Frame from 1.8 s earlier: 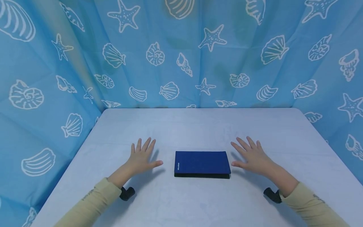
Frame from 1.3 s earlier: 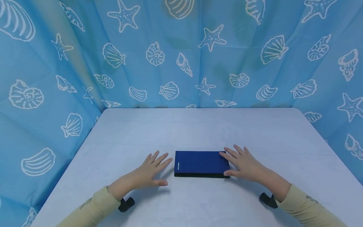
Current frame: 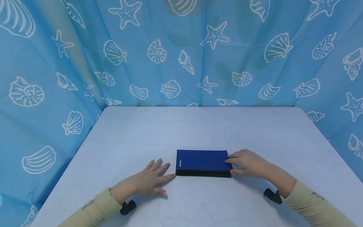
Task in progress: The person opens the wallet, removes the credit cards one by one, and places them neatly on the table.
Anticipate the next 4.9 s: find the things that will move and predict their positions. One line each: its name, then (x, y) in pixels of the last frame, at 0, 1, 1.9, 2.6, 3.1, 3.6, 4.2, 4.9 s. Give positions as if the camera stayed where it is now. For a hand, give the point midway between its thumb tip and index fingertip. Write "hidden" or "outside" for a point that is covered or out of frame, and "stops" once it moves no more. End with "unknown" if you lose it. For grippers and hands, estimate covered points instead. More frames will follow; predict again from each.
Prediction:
blue wallet with black interior: (203, 163) (203, 159) (202, 152) stops
right hand: (229, 165) (230, 141) (225, 129) (223, 134) (224, 136) (226, 148) (224, 161) (224, 161)

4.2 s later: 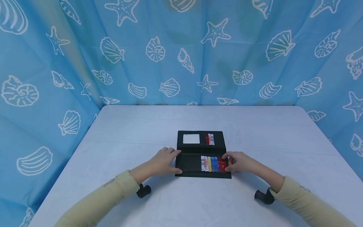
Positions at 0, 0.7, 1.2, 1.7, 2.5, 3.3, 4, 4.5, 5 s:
right hand: (224, 162) (224, 161) (225, 160) (223, 159) (224, 158) (231, 159) (231, 161) (234, 160) (238, 161)

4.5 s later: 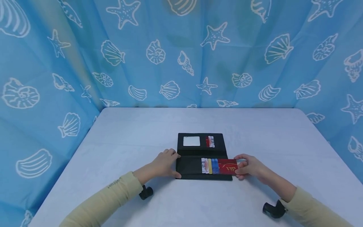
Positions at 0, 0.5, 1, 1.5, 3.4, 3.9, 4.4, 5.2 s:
red VIP card: (229, 166) (230, 167) (234, 166) (240, 161) (244, 128) (241, 126) (238, 125) (235, 126)
right hand: (234, 162) (238, 163) (242, 162) (249, 157) (253, 125) (251, 121) (248, 121) (246, 124)

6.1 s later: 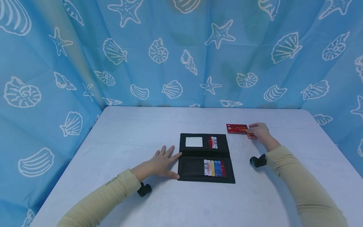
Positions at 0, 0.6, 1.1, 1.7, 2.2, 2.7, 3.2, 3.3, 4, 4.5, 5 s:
right hand: (249, 128) (247, 129) (247, 130) (245, 138) (234, 147) (227, 158) (223, 162) stops

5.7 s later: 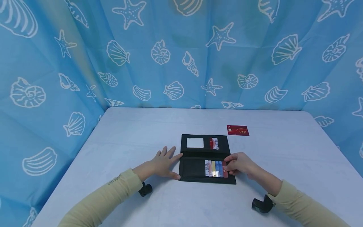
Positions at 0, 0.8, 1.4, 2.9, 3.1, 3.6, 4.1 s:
red VIP card: (226, 169) (228, 169) (233, 170) (259, 149) (261, 145) (263, 136) (261, 134)
right hand: (225, 162) (231, 162) (239, 162) (267, 142) (269, 137) (271, 130) (270, 130)

